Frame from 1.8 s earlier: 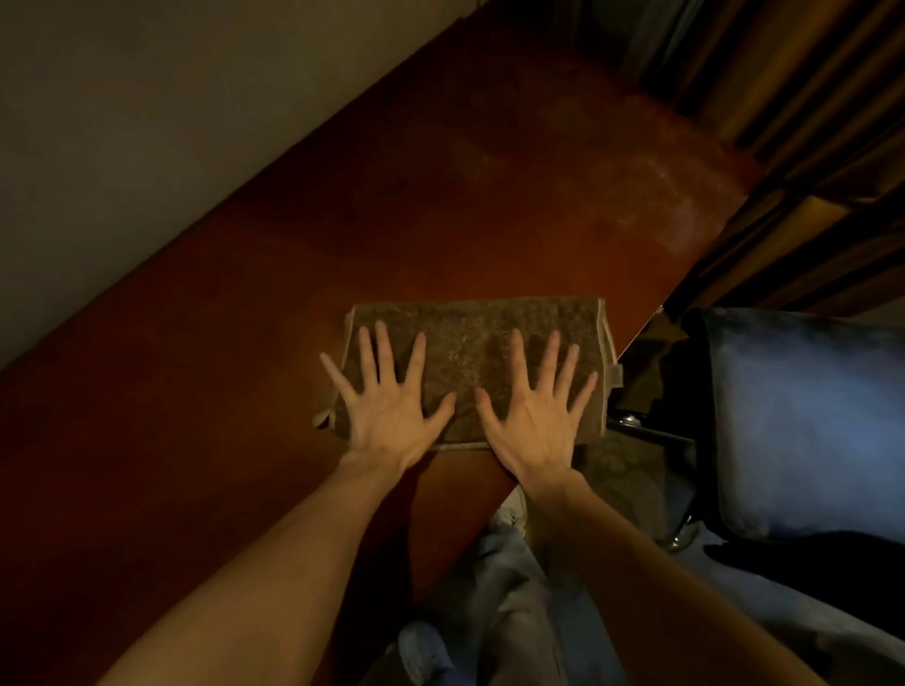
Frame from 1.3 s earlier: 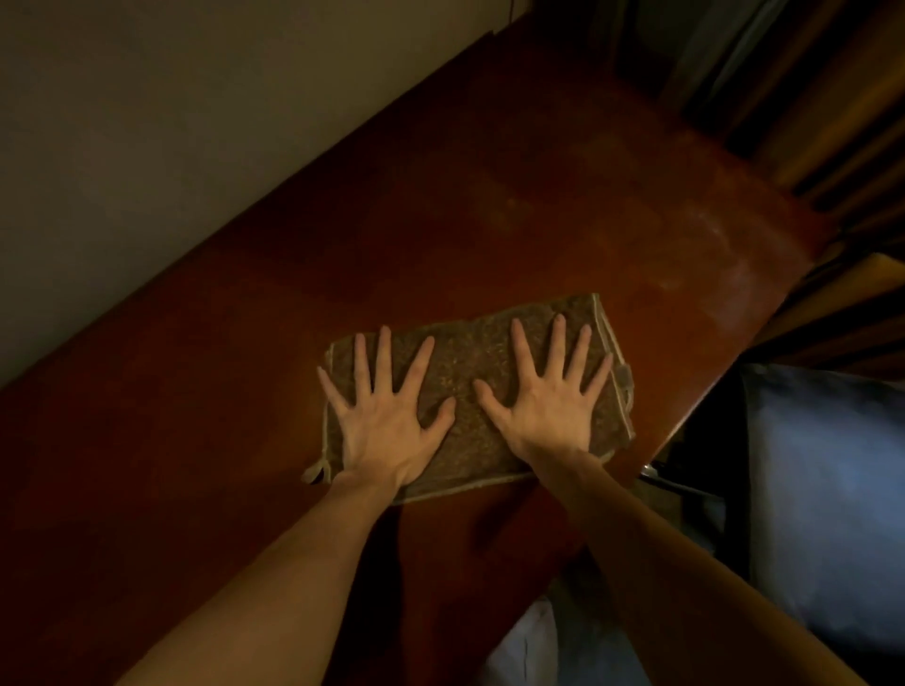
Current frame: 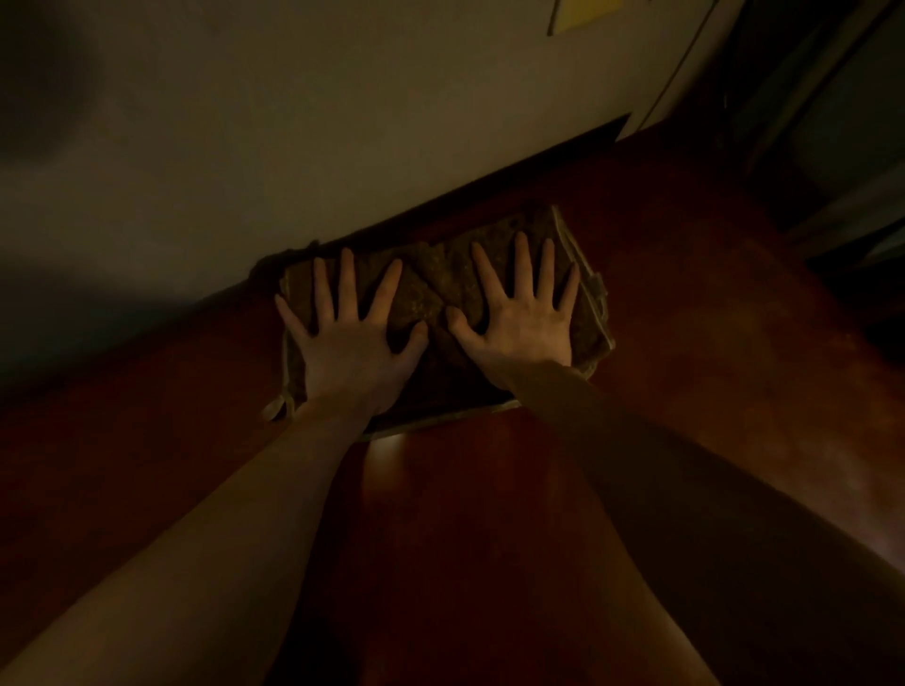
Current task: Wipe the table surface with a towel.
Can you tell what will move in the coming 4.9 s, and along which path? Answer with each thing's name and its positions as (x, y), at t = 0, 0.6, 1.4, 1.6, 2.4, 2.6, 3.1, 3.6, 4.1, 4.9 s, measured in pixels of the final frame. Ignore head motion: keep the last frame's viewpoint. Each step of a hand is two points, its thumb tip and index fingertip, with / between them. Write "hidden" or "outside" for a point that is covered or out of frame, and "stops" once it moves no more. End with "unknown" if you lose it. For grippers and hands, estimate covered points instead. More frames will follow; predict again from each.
brown towel: (438, 322) (435, 293) (546, 589) (562, 675) (618, 681) (666, 632) (765, 540) (818, 495) (846, 470) (765, 564)
left hand: (421, 322)/(389, 260) (416, 294)/(385, 238) (528, 597)/(504, 499) (547, 679)/(535, 576) (613, 656)/(608, 562) (663, 607)/(660, 520) (771, 523)/(770, 446) (824, 481)/(819, 406) (844, 453)/(826, 382) (737, 569)/(699, 487)
right hand: (451, 308)/(483, 245) (451, 279)/(483, 221) (575, 582)/(637, 514) (597, 673)/(672, 607) outside/(739, 661) (695, 651)/(782, 612) (801, 563)/(883, 538) (857, 512)/outside (881, 473)/outside (789, 579)/(841, 509)

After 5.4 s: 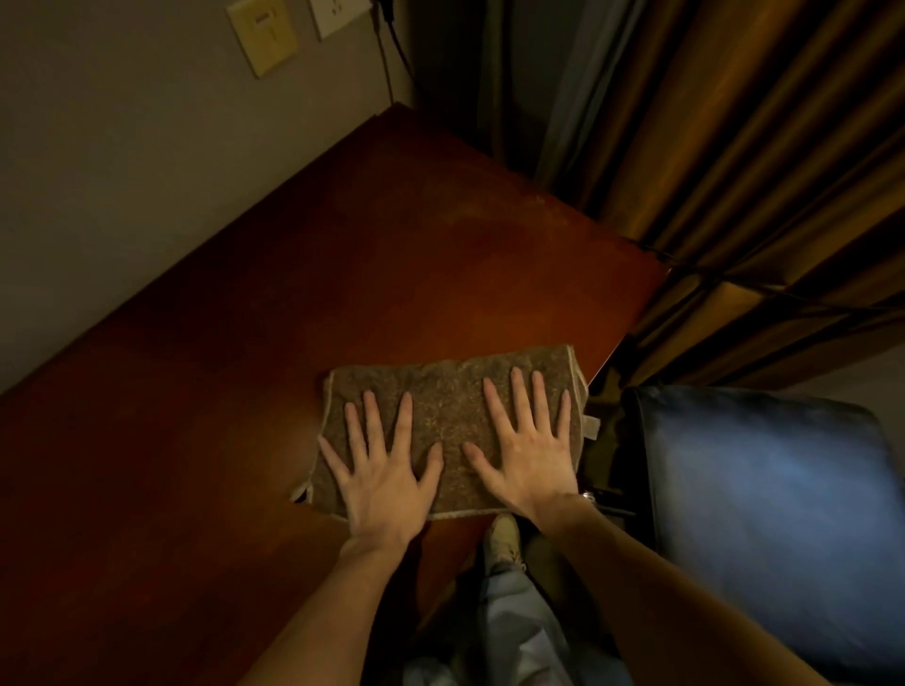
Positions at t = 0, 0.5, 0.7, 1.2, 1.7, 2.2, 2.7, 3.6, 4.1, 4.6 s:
brown towel: (450, 436) (457, 423) (471, 386) (484, 284) (474, 228) (458, 202) (447, 197) (432, 365) (393, 431) (384, 362)
left hand: (436, 445)/(402, 398) (432, 437)/(444, 384) (443, 395)/(455, 344) (459, 293)/(467, 248) (461, 232)/(459, 194) (458, 202)/(447, 167) (456, 195)/(439, 166) (415, 393)/(401, 345) (364, 432)/(348, 386) (365, 335)/(331, 297)
right hand: (467, 442)/(493, 381) (473, 399)/(520, 363) (483, 364)/(531, 333) (493, 264)/(534, 231) (485, 201)/(515, 171) (472, 170)/(492, 138) (468, 162)/(483, 136) (444, 343)/(470, 299) (424, 446)/(425, 369) (400, 377)/(393, 311)

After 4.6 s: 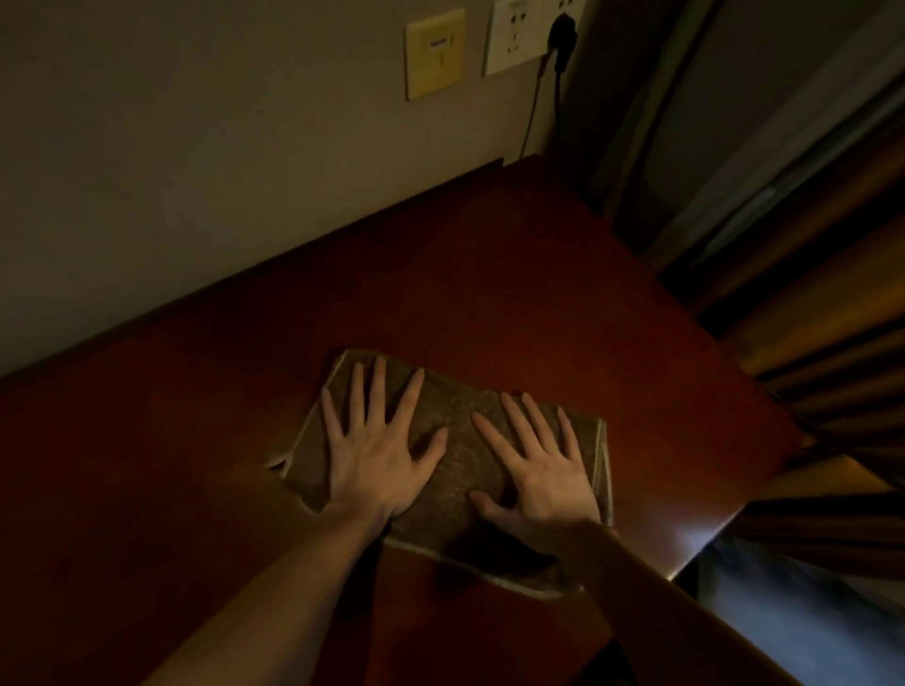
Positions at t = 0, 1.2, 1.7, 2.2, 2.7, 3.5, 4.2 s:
brown towel: (455, 467) (487, 282) (528, 227) (534, 217) (515, 309) (409, 588) (385, 430)
left hand: (443, 428)/(414, 368) (488, 244)/(472, 204) (525, 184)/(513, 149) (532, 170)/(521, 144) (513, 278)/(500, 239) (384, 581)/(384, 495) (361, 428)/(354, 368)
right hand: (470, 491)/(482, 409) (486, 319)/(496, 267) (519, 244)/(533, 202) (528, 227)/(543, 182) (510, 348)/(524, 292) (450, 628)/(493, 559) (406, 424)/(441, 369)

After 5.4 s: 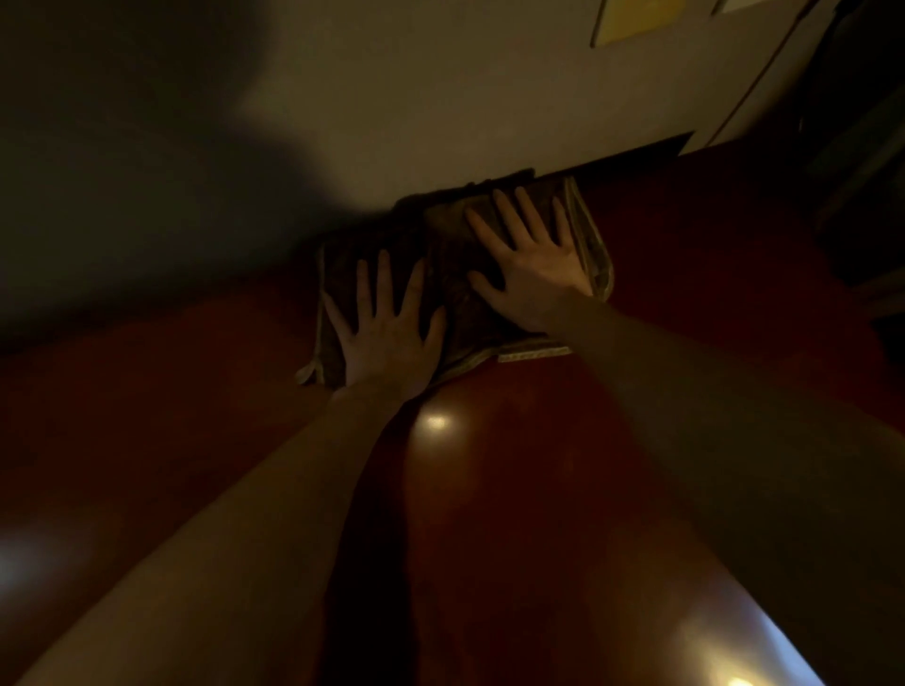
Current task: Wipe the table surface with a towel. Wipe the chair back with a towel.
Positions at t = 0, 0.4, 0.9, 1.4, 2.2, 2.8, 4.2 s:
brown towel: (455, 283) (434, 357) (343, 587) outside outside outside hidden
left hand: (437, 307)/(413, 256) (408, 383)/(386, 324) (305, 599)/(306, 521) outside outside outside unknown
right hand: (470, 273)/(476, 209) (462, 359)/(468, 287) (367, 600)/(411, 523) outside outside outside unknown

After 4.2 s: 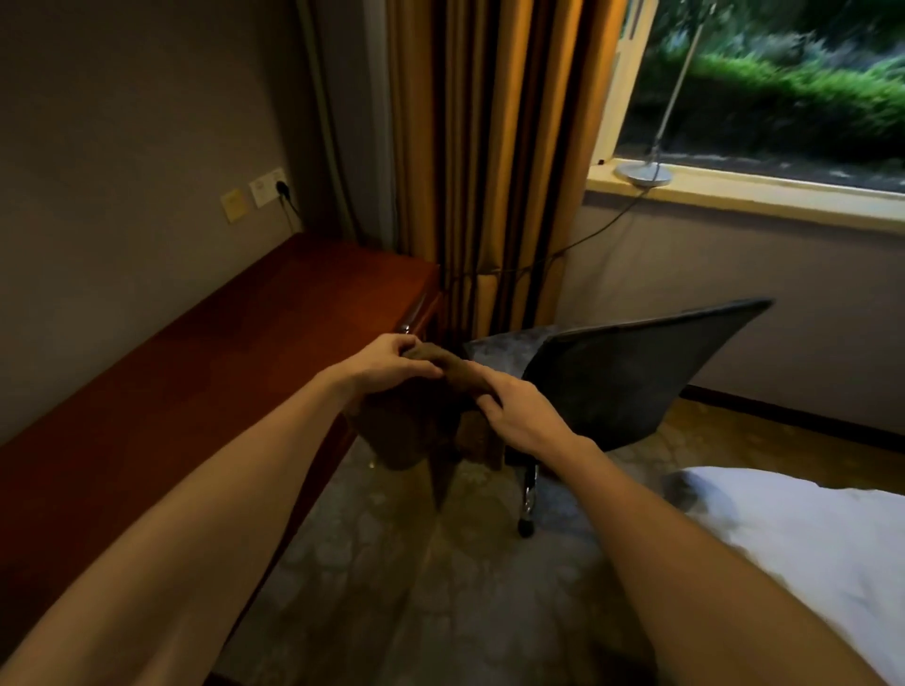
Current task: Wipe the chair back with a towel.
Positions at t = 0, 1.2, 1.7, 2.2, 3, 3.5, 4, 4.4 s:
brown towel: (424, 403) (582, 215) (664, 186) (673, 186) (666, 185) (663, 200) (698, 250) (750, 267)
black swivel office chair: (601, 389) (601, 389) (601, 389) (601, 389) (601, 389) (601, 389) (601, 389) (864, 370)
left hand: (437, 373)/(431, 365) (612, 158)/(608, 149) (677, 124)/(675, 128) (672, 132)/(664, 134) (645, 153)/(633, 162) (653, 192)/(653, 189) (692, 233)/(674, 228) (765, 303)/(718, 302)
right hand: (480, 395)/(463, 356) (601, 218)/(610, 212) (700, 188)/(703, 233) (727, 151)/(732, 162) (689, 170)/(686, 159) (676, 183)/(664, 178) (711, 235)/(706, 231) (777, 245)/(758, 243)

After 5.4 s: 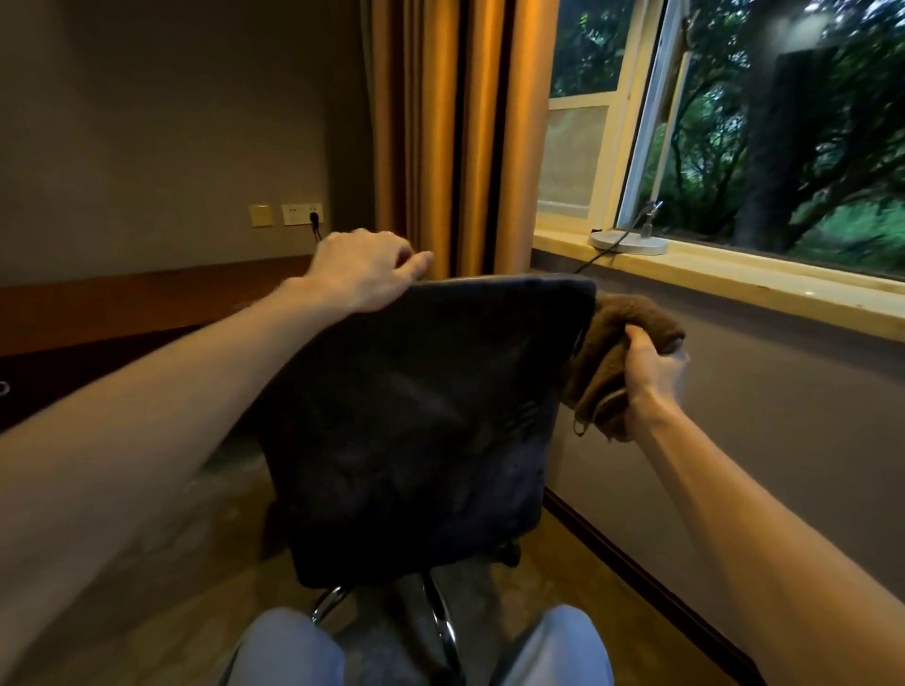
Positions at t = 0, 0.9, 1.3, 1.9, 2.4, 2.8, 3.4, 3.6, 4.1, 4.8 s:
brown towel: (617, 356) (611, 352) (581, 312) (402, 316) (439, 328) (577, 367) (366, 315) (293, 378) (447, 345) (336, 449)
black swivel office chair: (417, 431) (415, 416) (384, 410) (369, 414) (369, 414) (360, 430) (363, 416) (365, 414) (334, 460) (352, 406)
left hand: (435, 252)/(416, 261) (390, 250)/(370, 268) (345, 252)/(344, 271) (286, 190)/(337, 231) (217, 217)/(273, 257) (250, 276)/(276, 298) (247, 288)/(287, 302) (187, 284)/(275, 305) (196, 331)/(263, 335) (169, 346)/(261, 347)
right hand: (636, 323)/(647, 321) (623, 321)/(638, 338) (564, 280)/(593, 308) (325, 344)/(360, 277) (446, 329)/(492, 285) (625, 328)/(641, 337) (281, 355)/(315, 298) (236, 444)/(239, 379) (394, 366)/(424, 325) (322, 520)/(304, 482)

